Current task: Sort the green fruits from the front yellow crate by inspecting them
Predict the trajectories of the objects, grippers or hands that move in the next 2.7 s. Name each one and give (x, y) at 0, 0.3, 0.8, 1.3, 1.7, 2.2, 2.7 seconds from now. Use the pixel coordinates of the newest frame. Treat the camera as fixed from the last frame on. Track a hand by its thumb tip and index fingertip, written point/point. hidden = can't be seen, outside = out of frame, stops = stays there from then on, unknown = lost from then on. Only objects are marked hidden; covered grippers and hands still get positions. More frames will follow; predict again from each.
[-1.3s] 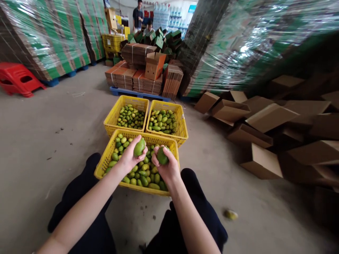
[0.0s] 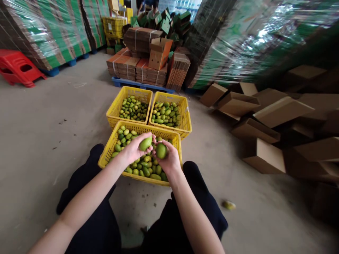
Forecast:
small green mango: (145, 144) (143, 143) (145, 141) (146, 140) (145, 131) (150, 135) (146, 139)
dark green mango: (161, 150) (162, 152) (160, 144) (161, 142) (168, 138) (161, 140) (165, 144)
left hand: (151, 133)/(154, 137) (148, 132)/(150, 139) (143, 136)/(146, 134) (145, 135)/(151, 135) (152, 135)/(144, 122) (155, 142)/(154, 130) (145, 134)/(154, 132)
right hand: (161, 140)/(161, 142) (160, 139)/(159, 143) (163, 142)/(163, 139) (165, 135)/(157, 140) (161, 141)/(172, 131) (158, 144)/(163, 133) (171, 135)/(164, 136)

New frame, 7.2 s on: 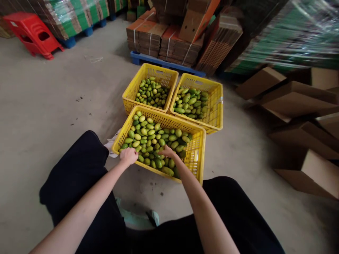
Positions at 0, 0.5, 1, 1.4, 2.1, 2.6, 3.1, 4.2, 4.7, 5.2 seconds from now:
large yellow-green mango: hidden (202, 163) hidden hidden hidden hidden (204, 146) (197, 139) (192, 136) (201, 136)
small yellow-green mango: hidden hidden hidden hidden hidden hidden (185, 127) (179, 134) (176, 129) (182, 126)
left hand: (136, 152)/(134, 154) (136, 155)/(135, 155) (141, 154)/(138, 144) (143, 154)/(141, 147) (142, 155)/(143, 150) (150, 152)/(151, 145) (186, 129)/(181, 123) (185, 140)/(178, 128) (181, 127)/(176, 124) (180, 127)/(180, 115)
right hand: (160, 153)/(162, 148) (192, 154)/(189, 152) (176, 162)/(178, 167) (164, 181)/(167, 180) (159, 199)/(154, 199) (170, 191)/(163, 181) (202, 150)/(202, 132) (188, 144)/(199, 133) (194, 133)/(197, 129) (204, 142)/(211, 133)

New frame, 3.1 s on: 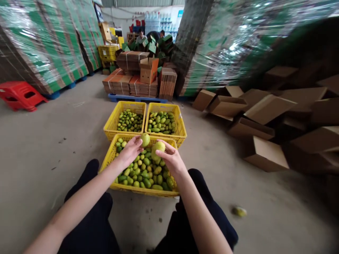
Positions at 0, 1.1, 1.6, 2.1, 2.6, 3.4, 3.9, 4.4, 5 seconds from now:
large yellow-green mango: (158, 150) (151, 145) (151, 146) (152, 143) (150, 151) stops
small yellow-green mango: (145, 140) (140, 145) (140, 143) (141, 140) (131, 146) (133, 150) (133, 149) (136, 148) (133, 148)
left hand: (143, 141)/(143, 138) (143, 147)/(140, 142) (141, 141)/(140, 140) (139, 140)/(139, 133) (134, 134)/(135, 141) (134, 143)/(137, 145) (137, 140)/(139, 145) (135, 138)/(142, 141) (130, 140)/(134, 140)
right hand: (155, 151)/(157, 141) (146, 150)/(151, 141) (151, 142)/(154, 140) (153, 145)/(157, 139) (150, 143)/(147, 148) (147, 144)/(148, 148) (147, 144)/(144, 142) (152, 141)/(151, 144) (151, 143)/(147, 146)

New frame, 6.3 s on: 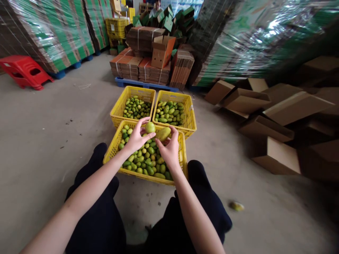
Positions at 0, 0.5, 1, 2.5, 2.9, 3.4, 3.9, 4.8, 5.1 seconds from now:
large yellow-green mango: (164, 134) (161, 133) (166, 141) (163, 142) (163, 156) (165, 172) (163, 135) (161, 130) (163, 130)
small yellow-green mango: (150, 128) (150, 128) (144, 132) (144, 135) (140, 146) (133, 154) (131, 138) (138, 121) (147, 129)
left hand: (155, 134)/(150, 119) (153, 136)/(152, 121) (147, 125)/(149, 124) (144, 127)/(149, 130) (143, 138)/(144, 142) (137, 147)/(139, 148) (130, 134)/(133, 133) (143, 124)/(137, 117) (151, 136)/(148, 124)
right hand: (156, 139)/(166, 127) (155, 140)/(166, 129) (167, 131)/(168, 137) (169, 128)/(162, 137) (161, 147)/(165, 148) (167, 158)/(162, 165) (170, 133)/(162, 130) (156, 133)/(163, 126) (157, 133)/(164, 126)

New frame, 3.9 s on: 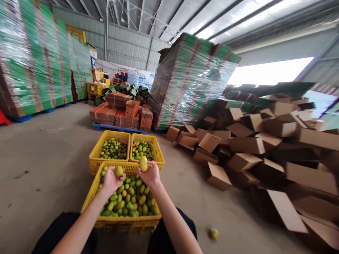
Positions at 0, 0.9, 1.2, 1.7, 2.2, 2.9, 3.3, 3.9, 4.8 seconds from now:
large yellow-green mango: (144, 164) (141, 162) (143, 161) (139, 163) (140, 169) (137, 173) (139, 171) (140, 173) (146, 184)
small yellow-green mango: (119, 171) (125, 157) (132, 162) (129, 161) (123, 166) (122, 168) (127, 169) (125, 171) (109, 170)
left hand: (118, 168)/(120, 167) (129, 159)/(123, 153) (135, 167)/(132, 158) (131, 163)/(127, 156) (124, 158)/(126, 162) (123, 164)/(125, 164) (132, 175)/(128, 166) (127, 167)/(128, 166) (112, 170)/(113, 172)
right hand: (148, 162)/(143, 161) (138, 165)/(142, 159) (139, 164)/(143, 159) (137, 165)/(141, 160) (139, 159)/(138, 166) (137, 167)/(135, 167) (135, 175)/(137, 167) (140, 167)/(138, 168) (145, 177)/(145, 179)

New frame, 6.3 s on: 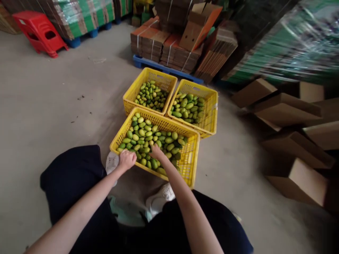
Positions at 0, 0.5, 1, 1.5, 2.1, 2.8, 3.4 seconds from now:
right hand: (151, 155)/(151, 147) (136, 147)/(141, 141) (145, 159)/(144, 154) (149, 169)/(155, 163) (158, 176)/(160, 171) (147, 175)/(150, 171) (151, 170)/(151, 168)

